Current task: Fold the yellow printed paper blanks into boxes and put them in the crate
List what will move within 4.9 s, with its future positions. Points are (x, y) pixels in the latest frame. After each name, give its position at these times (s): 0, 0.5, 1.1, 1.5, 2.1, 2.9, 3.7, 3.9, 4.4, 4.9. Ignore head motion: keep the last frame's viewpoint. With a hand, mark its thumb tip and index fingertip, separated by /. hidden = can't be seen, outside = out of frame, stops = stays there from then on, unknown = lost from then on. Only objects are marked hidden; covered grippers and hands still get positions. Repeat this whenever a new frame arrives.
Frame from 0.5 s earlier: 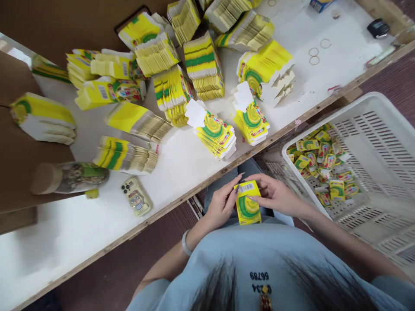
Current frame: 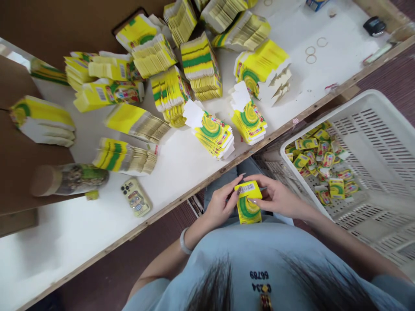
yellow printed paper box: (249, 203) (292, 177) hidden hidden hidden hidden hidden hidden hidden hidden
yellow printed paper box: (207, 124) (208, 125) (193, 115) (229, 168) (245, 174) (240, 184) (249, 205) (250, 204) (272, 190) hidden
yellow printed paper box: hidden hidden hidden (207, 128) (207, 128) (207, 128) (207, 128) (207, 128) (207, 128) (198, 116)
left hand: (238, 193)/(243, 176) (204, 131)/(201, 129) (170, 100)/(176, 90) (211, 165)/(225, 154) (257, 211)/(239, 162) (236, 188)/(221, 165) (236, 192)/(243, 187) (242, 193)/(245, 187) (214, 153)/(208, 140) (178, 97)/(177, 101)
right hand: (250, 200)/(242, 182) (297, 166)/(291, 156) (262, 153)/(275, 124) (225, 175)/(226, 158) (245, 176)/(234, 161) (247, 177)/(250, 168) (252, 207)/(244, 189) (250, 201)/(242, 183) (281, 173)/(273, 168) (290, 155)/(296, 141)

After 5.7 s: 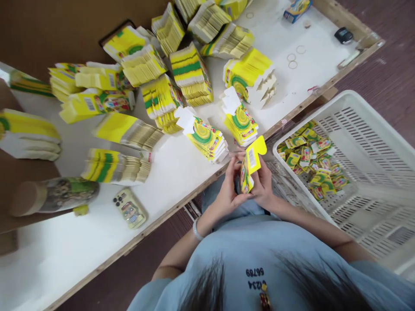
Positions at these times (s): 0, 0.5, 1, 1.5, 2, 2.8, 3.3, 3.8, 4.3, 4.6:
yellow printed paper box: (248, 168) (238, 184) (243, 201) (244, 201) (319, 155) hidden hidden hidden hidden hidden
yellow printed paper box: (200, 130) (200, 130) (200, 130) (200, 130) (199, 130) (231, 164) (238, 164) (242, 186) (247, 201) (247, 202)
left hand: (252, 197)/(237, 157) (233, 187)/(222, 165) (229, 192)/(226, 170) (237, 193)/(238, 176) (188, 122)/(173, 114) (227, 175)/(224, 154) (239, 177)/(241, 165) (238, 190)/(226, 168) (234, 192)/(235, 172) (237, 194)/(242, 181)

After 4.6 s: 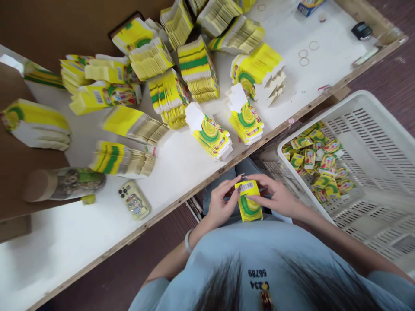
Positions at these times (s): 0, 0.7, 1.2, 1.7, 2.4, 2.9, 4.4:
yellow printed paper box: (249, 200) (275, 181) hidden hidden hidden hidden hidden
yellow printed paper box: (207, 130) (207, 130) (197, 116) (225, 165) (239, 162) (247, 197) hidden
left hand: (239, 191)/(244, 179) (206, 146)/(201, 135) (174, 103)/(175, 116) unknown
right hand: (251, 199)/(244, 183) (282, 165)/(274, 162) (269, 154)/(275, 137) (225, 166)/(221, 150) (249, 160)/(240, 160) (251, 184)/(246, 186) (298, 152)/(311, 136)

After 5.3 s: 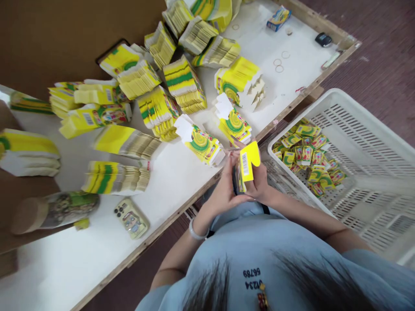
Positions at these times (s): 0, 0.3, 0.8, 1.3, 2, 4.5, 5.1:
yellow printed paper box: (245, 169) (235, 172) (238, 184) (242, 205) (247, 220) hidden hidden
stack of flat yellow box blanks: (234, 124) (234, 124) (234, 124) (234, 124) (234, 124) (221, 131) (222, 128)
left hand: (252, 198)/(233, 155) (242, 184)/(234, 160) (235, 184)/(229, 167) (229, 198)/(230, 188) (237, 208)/(239, 190) (198, 146)/(180, 139) (194, 147)/(178, 141)
right hand: (242, 168)/(228, 152) (238, 160)/(231, 159) (240, 173)/(244, 158) (247, 187)/(241, 190) (248, 218)/(239, 201) (214, 135)/(224, 126) (228, 119)/(232, 121)

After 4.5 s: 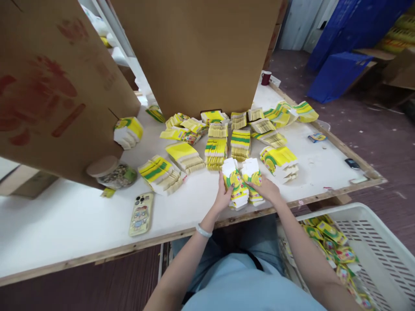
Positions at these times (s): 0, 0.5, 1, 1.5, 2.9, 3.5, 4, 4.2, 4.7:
yellow printed paper box: hidden hidden (263, 192) (264, 196) (249, 237) (249, 237) (291, 229) hidden hidden
left hand: (233, 183)/(221, 170) (230, 181)/(220, 171) (264, 202)/(265, 206) (260, 220)/(264, 187) (243, 223)/(246, 208) (243, 223)/(249, 213) (238, 182)/(237, 180) (236, 162)/(232, 158) (232, 163)/(238, 167)
right hand: (248, 181)/(257, 178) (266, 176)/(267, 179) (266, 187)/(268, 184) (264, 196)/(253, 185) unknown

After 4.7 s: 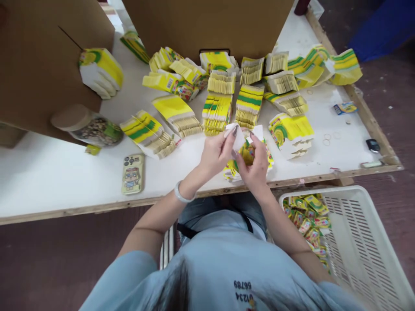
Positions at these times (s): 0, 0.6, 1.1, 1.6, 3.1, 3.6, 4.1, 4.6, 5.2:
yellow printed paper box: (242, 148) (257, 170) (239, 194) (240, 215) hidden hidden hidden hidden hidden
yellow printed paper box: hidden (234, 147) (234, 147) (234, 147) (245, 141) (257, 173) (239, 185) (240, 205) (240, 210)
left hand: (233, 133)/(239, 138) (259, 198)/(255, 159) (235, 195)/(225, 172) (231, 200)/(240, 189) (234, 127)/(241, 121) (253, 200)/(251, 159) (234, 191)/(234, 173) (236, 201)/(238, 185) (236, 204)/(243, 184)
right hand: (237, 156)/(247, 138) (255, 173)/(248, 161) (246, 190)/(252, 179) (247, 208)/(241, 199) (252, 158)/(265, 140) (258, 172)/(249, 161) unknown

